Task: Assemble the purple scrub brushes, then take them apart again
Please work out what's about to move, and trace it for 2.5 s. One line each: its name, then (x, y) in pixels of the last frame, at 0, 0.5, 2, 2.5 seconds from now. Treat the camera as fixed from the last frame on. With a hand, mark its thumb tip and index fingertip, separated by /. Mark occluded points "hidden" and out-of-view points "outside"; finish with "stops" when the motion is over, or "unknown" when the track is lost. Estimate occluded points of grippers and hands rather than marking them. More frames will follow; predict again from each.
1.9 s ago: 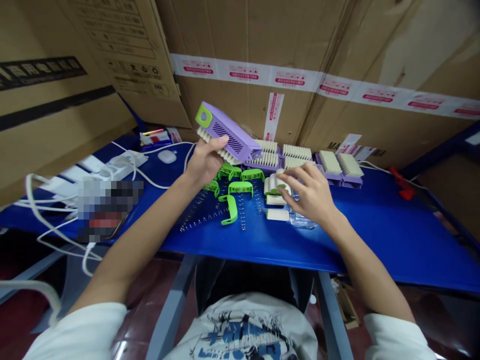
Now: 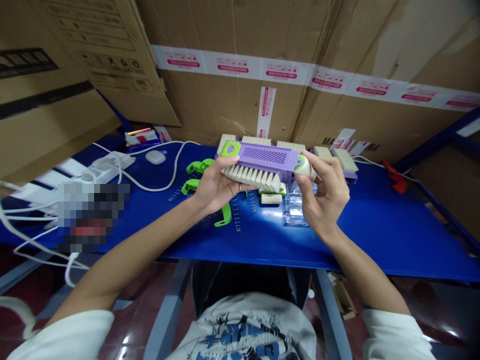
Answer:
purple scrub brush: (260, 163) (292, 196) (282, 226) (272, 227)
white lint roller with green ends: (303, 166) (358, 202) (284, 203) (276, 203)
left hand: (238, 152)/(253, 149) (254, 182)/(270, 188) (272, 220)/(284, 196) (262, 219)/(270, 203)
right hand: (298, 174)/(299, 152) (305, 209)/(344, 164) (311, 220)/(305, 197) (302, 231)/(295, 214)

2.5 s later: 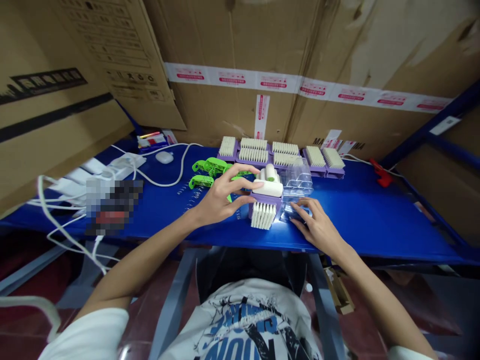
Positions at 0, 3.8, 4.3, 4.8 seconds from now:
purple scrub brush: (265, 207) (205, 149) (212, 149) (228, 152)
purple scrub brush: (228, 148) (226, 151) (319, 83) (333, 135)
left hand: (257, 201)/(263, 188) (210, 145)/(204, 142) (219, 149)/(213, 144) (231, 154)/(224, 145)
right hand: (294, 218)/(287, 203) (223, 134)/(225, 124) (310, 83)/(289, 94) (313, 152)/(306, 131)

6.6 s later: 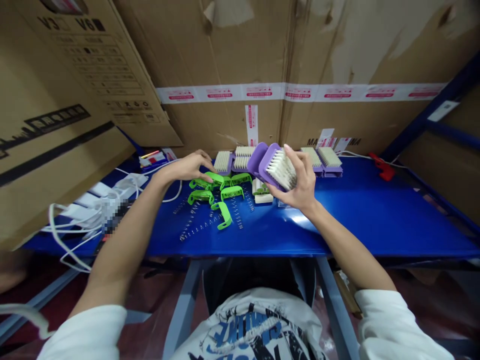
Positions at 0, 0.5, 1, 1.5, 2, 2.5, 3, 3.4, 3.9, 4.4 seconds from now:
purple scrub brush: (273, 168) (268, 170) (264, 172) (263, 175) (260, 180) (258, 185) (257, 187) (258, 184) (258, 186) (258, 188)
green plastic end clip: (214, 178) (204, 123) (197, 135) (240, 168) (233, 173) (234, 181) (234, 184) (230, 178) (234, 184) (231, 185)
left hand: (214, 183)/(213, 177) (201, 128)/(195, 119) (197, 136)/(194, 136) (244, 172)/(237, 144) (245, 194)/(244, 157) (249, 202)/(248, 167) (248, 204)/(249, 169) (244, 205)/(245, 166) (250, 208)/(249, 171) (242, 214)/(250, 173)
right hand: (268, 180)/(285, 144) (263, 182)/(280, 147) (263, 182)/(268, 155) (261, 185)/(259, 159) (259, 191)/(255, 166) (256, 197)/(249, 171) (255, 198)/(248, 173) (256, 199)/(248, 171) (255, 200)/(246, 175) (254, 204)/(246, 176)

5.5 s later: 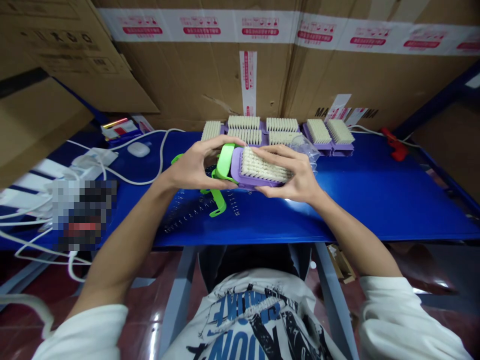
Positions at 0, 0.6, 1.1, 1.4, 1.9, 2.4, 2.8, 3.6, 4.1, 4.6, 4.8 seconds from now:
purple scrub brush: (261, 167) (262, 166) (259, 169) (257, 170) (268, 154) (253, 188) (242, 187) (252, 194) (257, 199) (258, 196) (258, 195)
green plastic end clip: (225, 162) (225, 162) (228, 167) (225, 170) (243, 188) (265, 209) (257, 216) hidden hidden hidden hidden
white lint roller with green ends: hidden hidden hidden hidden hidden hidden hidden (280, 151) (262, 171) (260, 170) (259, 168)
left hand: (236, 194)/(247, 148) (247, 191)/(246, 143) (252, 199)/(253, 139) (254, 199)/(254, 143) (243, 191)/(247, 133) (253, 209)/(264, 153) (234, 205)/(235, 158) (241, 190)/(254, 173) (255, 196)/(255, 169) (256, 189)/(254, 166) (257, 188)/(254, 166)
right hand: (255, 190)/(248, 153) (256, 186)/(250, 149) (256, 185)/(246, 154) (253, 187)/(244, 155) (263, 179)/(303, 105) (264, 198)/(256, 160) (263, 175)/(262, 176) (276, 162)/(274, 144) (260, 178)/(255, 165) (255, 173)/(253, 162) (255, 175)/(253, 163)

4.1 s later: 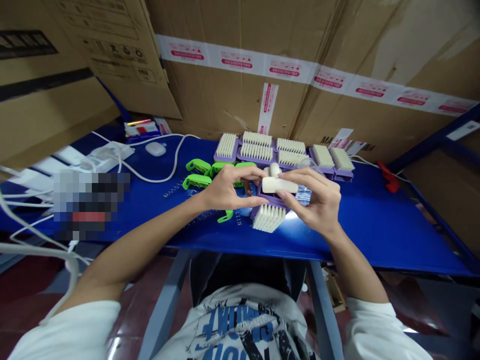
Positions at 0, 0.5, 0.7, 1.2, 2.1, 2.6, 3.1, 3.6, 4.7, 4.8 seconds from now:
purple scrub brush: (270, 209) (270, 206) (270, 205) (273, 205) (273, 201) (266, 201) (262, 202) (265, 204) (268, 199) (267, 185)
white lint roller with green ends: (280, 185) (278, 183) (276, 182) (274, 179) (272, 179) (270, 178) (269, 178) (271, 179) (301, 199) (300, 183)
clear plastic cover: hidden hidden hidden hidden (320, 173) (304, 153) (270, 176) (271, 178) (308, 201) (304, 185)
left hand: (269, 206)/(271, 182) (270, 200)/(270, 179) (270, 199)/(270, 179) (284, 186)/(294, 168) (277, 195)/(286, 171) (269, 200)/(266, 158) (268, 203)/(262, 150) (271, 202)/(266, 167) (262, 226)/(276, 177) (265, 213)/(269, 162)
right hand: (277, 190)/(275, 179) (272, 186)/(272, 176) (272, 187)/(271, 176) (270, 191)/(278, 164) (305, 167)/(305, 158) (299, 170)/(299, 144) (268, 191)/(255, 168) (268, 193)/(256, 165) (304, 216)/(285, 183) (314, 211)/(287, 157)

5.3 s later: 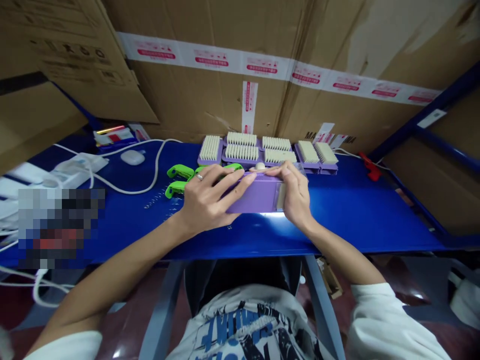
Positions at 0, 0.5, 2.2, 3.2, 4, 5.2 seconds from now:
purple scrub brush: (251, 193) (166, 109) (187, 146) (190, 147) (190, 147) hidden
purple scrub brush: (241, 153) (241, 153) (241, 153) (247, 152) (289, 151) (299, 149)
green plastic end clip: hidden (220, 185) (220, 185) (220, 185) (220, 185) (215, 137)
white lint roller with green ends: (222, 123) (165, 68) hidden hidden hidden hidden
clear plastic cover: (280, 196) (163, 63) hidden hidden hidden hidden
left hand: (251, 205)/(261, 174) (142, 99)/(182, 110) (192, 144)/(185, 131) (249, 158)/(250, 142) (279, 160)/(279, 138) (216, 139)/(213, 123)
right hand: (283, 161)/(267, 177) (300, 156)/(289, 153) (313, 154)/(306, 153) (297, 161)/(289, 162) (298, 164)/(305, 137) (324, 148)/(309, 131)

